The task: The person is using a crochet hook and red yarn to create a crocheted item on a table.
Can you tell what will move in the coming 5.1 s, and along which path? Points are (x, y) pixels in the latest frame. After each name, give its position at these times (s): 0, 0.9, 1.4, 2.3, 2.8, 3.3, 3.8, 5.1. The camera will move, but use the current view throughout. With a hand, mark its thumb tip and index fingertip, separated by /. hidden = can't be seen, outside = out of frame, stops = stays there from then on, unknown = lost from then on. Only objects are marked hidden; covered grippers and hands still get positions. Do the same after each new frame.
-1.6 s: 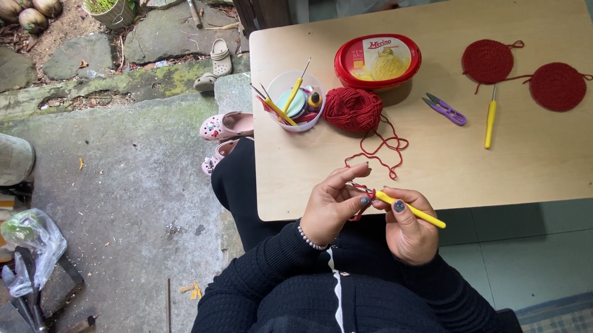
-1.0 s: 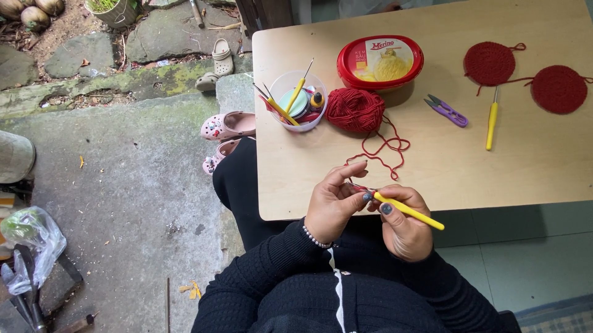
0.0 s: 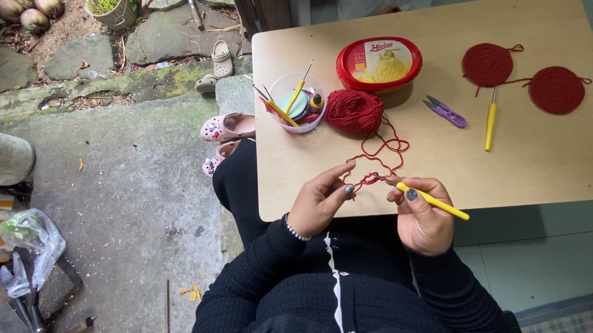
yellow crochet hook: (426, 197) (415, 206) (414, 201) (410, 197) (407, 195) (409, 203) (409, 211) (415, 213)
small red crochet piece with working yarn: (368, 180) (370, 192) (368, 192) (370, 193) (367, 193) (369, 200) (366, 203) (371, 206)
left hand: (351, 188)/(354, 162) (364, 202)/(370, 171) (367, 201)/(366, 171) (367, 201)/(366, 166) (366, 204)/(364, 172) (367, 204)/(367, 178) (367, 208)/(368, 178) (369, 209)/(375, 185)
right hand: (410, 191)/(408, 183) (401, 204)/(399, 194) (401, 198)/(399, 186) (394, 192)/(395, 183) (388, 195)/(385, 177) (375, 204)/(372, 180) (385, 201)/(379, 189) (380, 204)/(378, 193)

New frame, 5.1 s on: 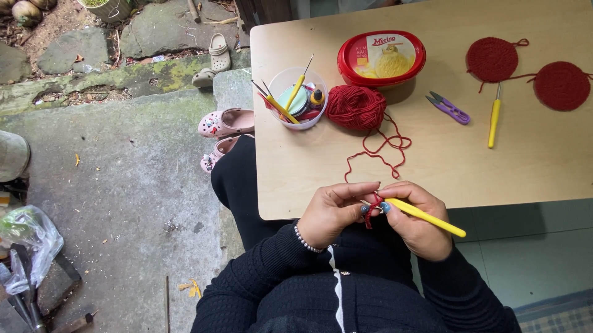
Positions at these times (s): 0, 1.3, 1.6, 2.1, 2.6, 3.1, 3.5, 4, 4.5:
yellow crochet hook: (419, 214) (422, 213) (423, 214) (422, 217) (422, 215) (417, 210) (415, 203) stops
left hand: (372, 210)/(378, 185) (375, 214)/(381, 187) (375, 214)/(381, 187) (377, 214)/(380, 186) (377, 210)/(380, 180) (382, 223)/(374, 165) (377, 212)/(368, 160) (378, 217)/(374, 164) (373, 212)/(375, 173)
right hand: (383, 204)/(382, 193) (383, 204)/(382, 194) (383, 207)/(382, 194) (382, 209)/(382, 193) (396, 203)/(388, 190) (396, 202)/(396, 193) (404, 195)/(399, 186) stops

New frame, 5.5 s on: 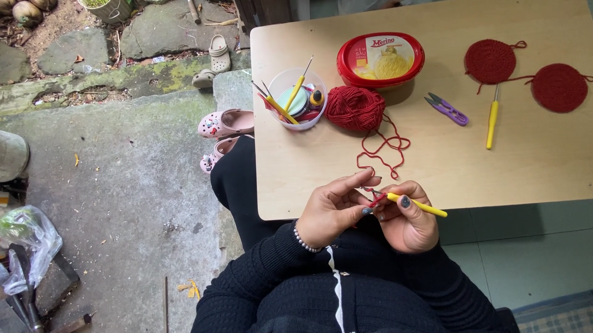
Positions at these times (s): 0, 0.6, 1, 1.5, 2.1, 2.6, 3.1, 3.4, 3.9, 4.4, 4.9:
yellow crochet hook: (410, 202) (422, 200) (435, 203) (437, 209) (427, 226) (400, 234) (400, 233) (421, 235) (431, 235) (429, 211) (408, 198)
small red crochet piece with working yarn: (376, 202) (375, 205) (379, 209) (376, 207) (370, 201) (373, 204) (375, 205) (376, 204) (376, 205) (376, 205) (364, 196)
left hand: (373, 213)/(370, 172) (371, 214)/(370, 174) (370, 215)/(372, 177) (368, 213)/(369, 175) (366, 206)/(364, 168) (371, 208)/(366, 168) (372, 209)/(366, 171) (369, 209)/(367, 171) (368, 208)/(369, 171) (369, 208)/(374, 175) (367, 197)/(371, 169)
right hand: (402, 198)/(395, 190) (415, 202)/(405, 197) (418, 208)/(409, 204) (414, 210)/(407, 206) (394, 217)/(393, 210) (377, 218)/(379, 212) (380, 223)/(380, 213) (391, 226)/(391, 217) (402, 227)/(399, 220) (414, 208)/(404, 205) (400, 192)/(389, 188)

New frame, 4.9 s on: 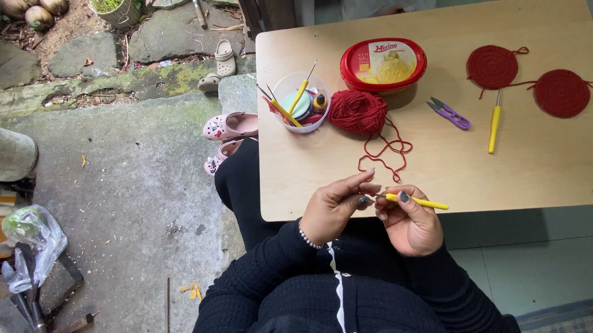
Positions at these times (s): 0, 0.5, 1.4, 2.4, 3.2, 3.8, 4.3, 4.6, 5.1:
small red crochet piece with working yarn: (365, 197) (366, 194) (370, 190) (366, 196) (369, 193) (366, 191) stops
left hand: (369, 198)/(373, 170) (368, 205)/(378, 177) (370, 206)/(372, 168) (368, 206)/(371, 171) (371, 208)/(369, 169) (369, 200)/(364, 166) (365, 194)/(364, 162) (366, 190)/(367, 168) (364, 193)/(358, 165)
right hand: (401, 194)/(390, 190) (405, 193)/(392, 186) (408, 190)/(390, 183) (412, 198)/(391, 188) (411, 196)/(394, 187) (410, 195)/(394, 184) (410, 198)/(395, 190) (415, 196)/(399, 185) (423, 199)/(408, 185)

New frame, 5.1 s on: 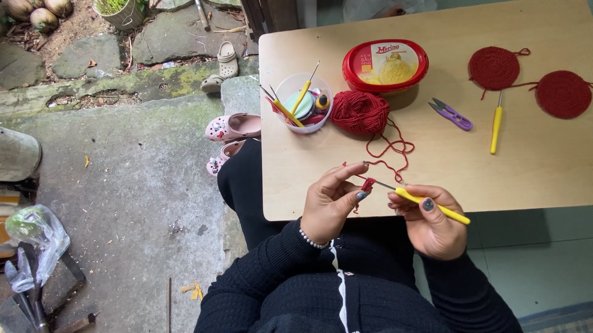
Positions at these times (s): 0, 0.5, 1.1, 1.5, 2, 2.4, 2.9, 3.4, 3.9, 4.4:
yellow crochet hook: (419, 201) (432, 209) (435, 216) (429, 213) (424, 218) (421, 213) (412, 196) (402, 199) (402, 202) (400, 205)
small red crochet piece with working yarn: (367, 186) (370, 193) (371, 201) (370, 201) (372, 198) (369, 198) (366, 183) (364, 189) stops
left hand: (367, 193)/(360, 164) (368, 199)/(370, 171) (364, 207)/(371, 177) (368, 205)/(369, 178) (369, 203)/(371, 189) (368, 203)/(365, 176) (364, 194)/(360, 162) stops
right hand: (425, 199)/(410, 185) (428, 212)/(417, 198) (434, 220)/(420, 208) (430, 215)/(414, 206) (419, 221)/(407, 208) (421, 216)/(409, 202) (416, 194)/(402, 182) (408, 198)/(394, 187) (407, 201)/(393, 190) (403, 202)/(390, 191)

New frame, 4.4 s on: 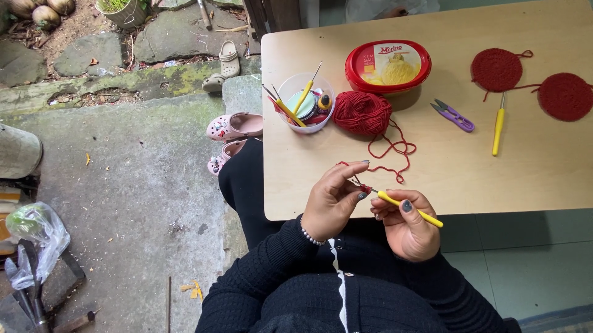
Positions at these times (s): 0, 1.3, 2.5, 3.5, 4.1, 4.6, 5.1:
yellow crochet hook: (402, 205) (426, 214) (429, 230) (415, 209) (410, 205) (413, 214) (414, 212)
small red crochet piece with working yarn: (364, 190) (368, 195) (368, 205) (378, 198) (377, 201) (376, 200) (383, 193)
left hand: (365, 192)/(365, 165) (364, 197)/(363, 170) (365, 205)/(370, 181) (375, 208)/(375, 177) (383, 213)/(383, 180) (377, 207)/(379, 170) (381, 201)/(381, 166)
right hand: (405, 203)/(391, 191) (420, 219)/(413, 204) (420, 235)/(411, 222) (419, 211)/(405, 196) (416, 206)/(400, 193) (413, 214)/(399, 199) (413, 212)/(408, 193)

